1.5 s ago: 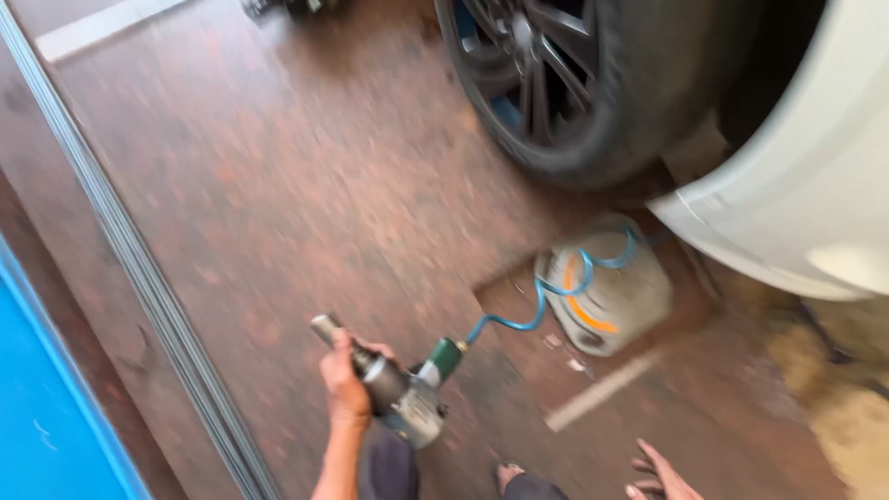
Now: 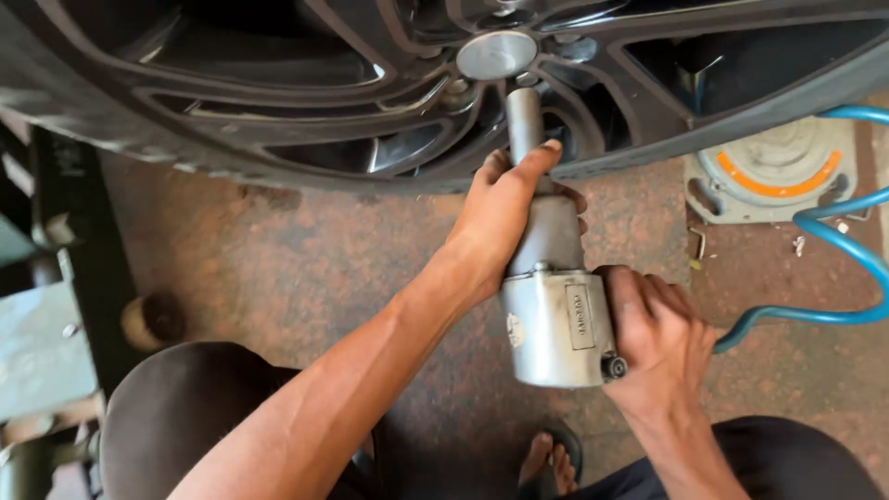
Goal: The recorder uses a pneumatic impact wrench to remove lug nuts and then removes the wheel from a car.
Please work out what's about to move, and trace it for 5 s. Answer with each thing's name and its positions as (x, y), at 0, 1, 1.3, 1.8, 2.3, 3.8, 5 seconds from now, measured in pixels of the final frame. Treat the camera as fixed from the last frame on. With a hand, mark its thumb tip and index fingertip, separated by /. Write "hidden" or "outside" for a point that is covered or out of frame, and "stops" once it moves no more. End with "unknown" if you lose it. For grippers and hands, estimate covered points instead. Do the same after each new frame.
silver pneumatic impact wrench with blue hose: (553, 289) (565, 261) (566, 260) (563, 257) (566, 260) (581, 375) (523, 345)
deep steel socket: (524, 119) (559, 104) (557, 106) (557, 103) (562, 104) (533, 223) (444, 288)
left hand: (555, 145)/(547, 160) (590, 108)/(571, 134) (592, 112)/(574, 134) (595, 120)/(573, 136) (596, 125)/(585, 145) (515, 163)/(533, 171) (422, 286)/(472, 276)
right hand: (586, 315)/(616, 282) (586, 274)/(606, 263) (579, 276)/(602, 249) (571, 273)/(592, 266) (576, 268)/(597, 264) (623, 361)/(629, 331) (427, 284)/(429, 304)

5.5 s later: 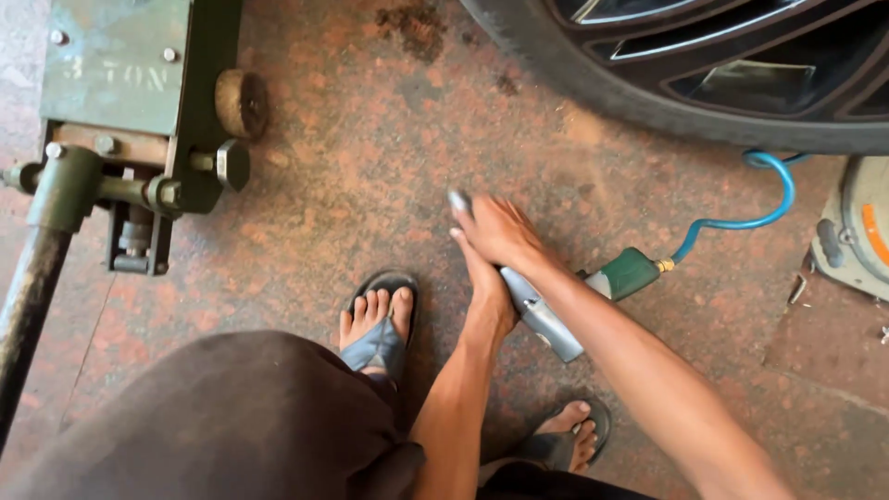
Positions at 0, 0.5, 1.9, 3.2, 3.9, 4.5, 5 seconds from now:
silver pneumatic impact wrench with blue hose: (545, 312) (537, 328) (534, 320) (512, 275) (530, 251) stops
deep steel socket: (464, 210) (464, 183) (480, 181) (508, 181) (509, 186) (501, 182) (490, 154)
chrome lug nut: (456, 199) (451, 181) (465, 176) (494, 168) (494, 169) (484, 168) (475, 149)
left hand: (456, 234)/(506, 227) (451, 258)/(505, 271) (443, 252)/(495, 270) (460, 213)/(454, 234) (484, 175)/(493, 158) (477, 164)/(473, 134) (357, 230)/(366, 200)
right hand: (455, 205)/(477, 212) (469, 197)/(469, 159) (486, 195)/(493, 168) (501, 192)/(513, 177) (500, 196)/(504, 179) (500, 192)/(499, 181) (493, 170)/(503, 143)

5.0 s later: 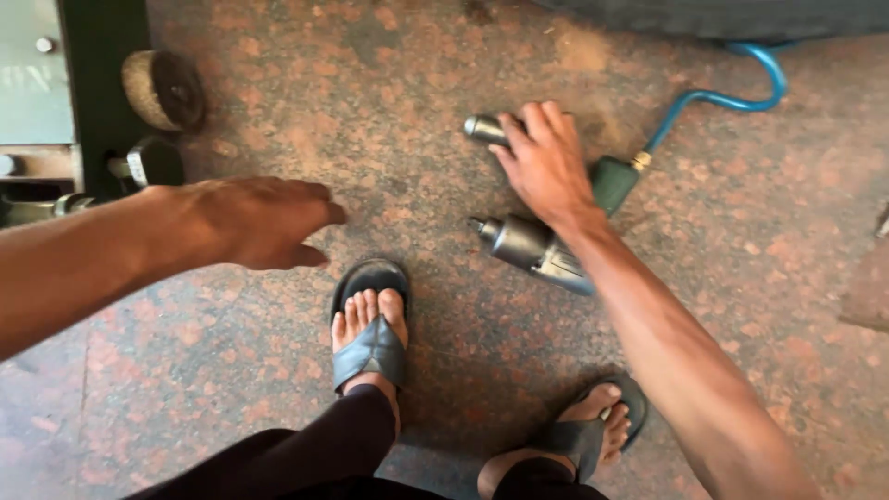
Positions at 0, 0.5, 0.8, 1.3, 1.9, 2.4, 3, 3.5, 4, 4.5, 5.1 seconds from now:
deep steel socket: (490, 131) (498, 148) (517, 156) (561, 190) outside outside outside outside outside outside outside
chrome lug nut: (471, 126) (479, 135) (493, 141) (534, 162) hidden hidden hidden hidden hidden hidden hidden
left hand: (327, 267)/(339, 219) (415, 199)/(415, 161) (487, 158)/(500, 120) (519, 170)/(539, 145) outside outside outside outside outside outside outside
right hand: (496, 150)/(506, 115) (503, 147)/(515, 111) (510, 181)/(522, 143) (555, 208)/(567, 167) outside outside outside unknown

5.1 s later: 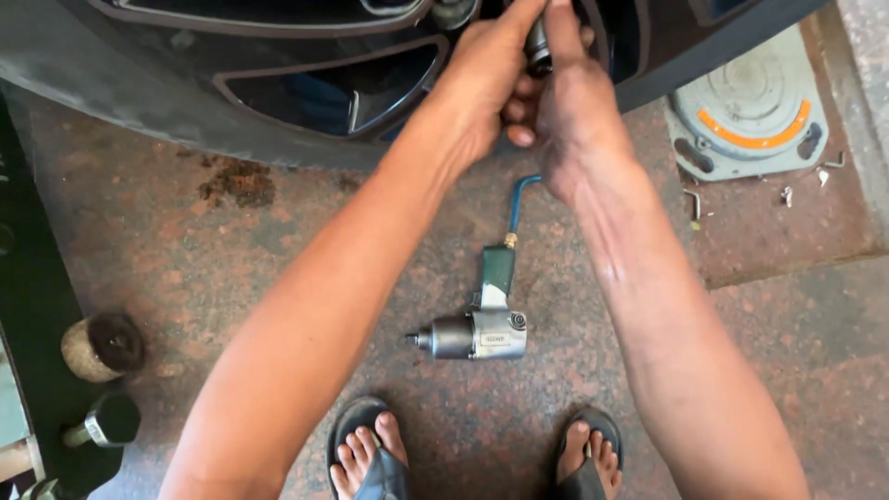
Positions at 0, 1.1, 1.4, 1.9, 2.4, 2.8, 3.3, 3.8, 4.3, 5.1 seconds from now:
silver pneumatic impact wrench with blue hose: (478, 335) (478, 335) (478, 335) (478, 335) (466, 369) (471, 230) (439, 185) (429, 163) (444, 163) (441, 161)
deep steel socket: (539, 42) (467, 52) (456, 12) (466, 38) (475, 62) (475, 62) (475, 61) (479, 52) (465, 37) (466, 34)
left hand: outside/(571, 50) (466, 33)/(493, 96) (436, 4)/(447, 86) (394, 145)/(432, 173) (425, 329)/(422, 329) (438, 119)/(482, 121) (428, 80)/(471, 75) (434, 31)/(494, 84) (446, 28)/(485, 80) (432, 23)/(489, 74)
right hand: outside/(527, 57) (487, 91)/(457, 105) (458, 35)/(427, 53) (529, 227)/(521, 210) (510, 349)/(481, 323) (516, 259)/(536, 231) (509, 217)/(527, 195) (490, 210)/(506, 170) (474, 220)/(497, 206) (466, 227)/(490, 213)

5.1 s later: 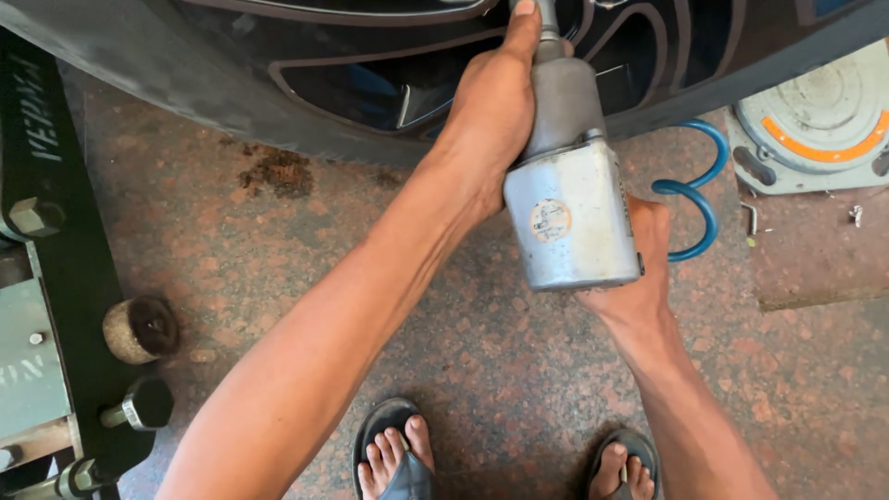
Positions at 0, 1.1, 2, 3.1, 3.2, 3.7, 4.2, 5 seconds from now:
silver pneumatic impact wrench with blue hose: (567, 178) (568, 182) (569, 185) (582, 203) (587, 197) (551, 270) (605, 176) (563, 160)
deep steel socket: (543, 17) (535, 14) (534, 18) (533, 23) (537, 23) (492, 50) hidden hidden
left hand: (523, 2)/(577, 65) outside/(570, 64) outside/(569, 62) outside/(570, 39) outside/(564, 41) (528, 57)/(539, 105) outside outside
right hand: (536, 238)/(562, 224) (537, 224)/(566, 205) (542, 219)/(567, 186) (559, 207)/(587, 172) (559, 201)/(585, 162) (566, 267)/(589, 236) (560, 188)/(599, 120) (525, 202)/(549, 194)

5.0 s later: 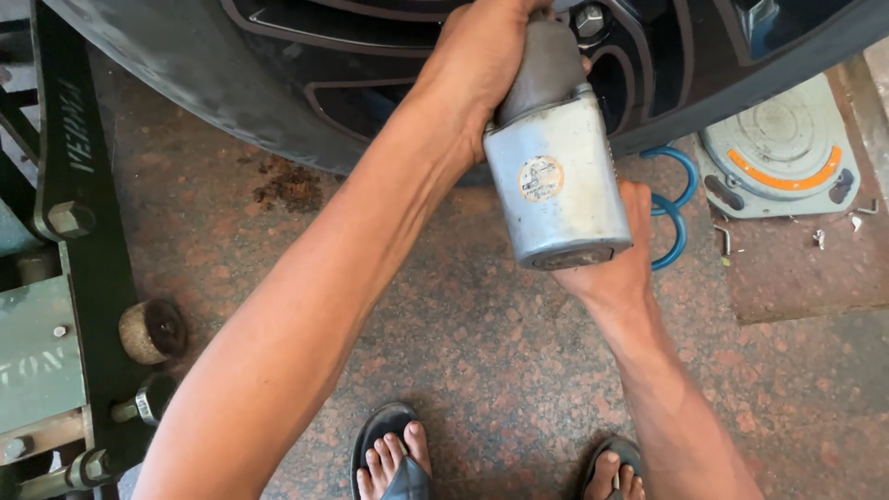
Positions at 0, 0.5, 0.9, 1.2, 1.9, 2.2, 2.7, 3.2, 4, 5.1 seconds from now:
silver pneumatic impact wrench with blue hose: (551, 146) (554, 144) (553, 150) (543, 161) (635, 168) (635, 131) (658, 108) (656, 102) (692, 162) (681, 148)
deep steel socket: hidden hidden hidden (528, 11) hidden hidden hidden hidden outside hidden
left hand: outside/(565, 19) outside/(567, 23) outside/(567, 19) outside/(568, 34) outside/(648, 12) outside outside outside outside/(704, 26) outside/(703, 1)
right hand: (520, 212)/(541, 205) (520, 215)/(544, 204) (525, 208)/(550, 188) (531, 224)/(557, 209) (604, 223)/(628, 204) (597, 193)/(625, 193) (599, 182)/(633, 139) (599, 174)/(630, 128) (650, 223)/(676, 190) (627, 204)/(648, 166)

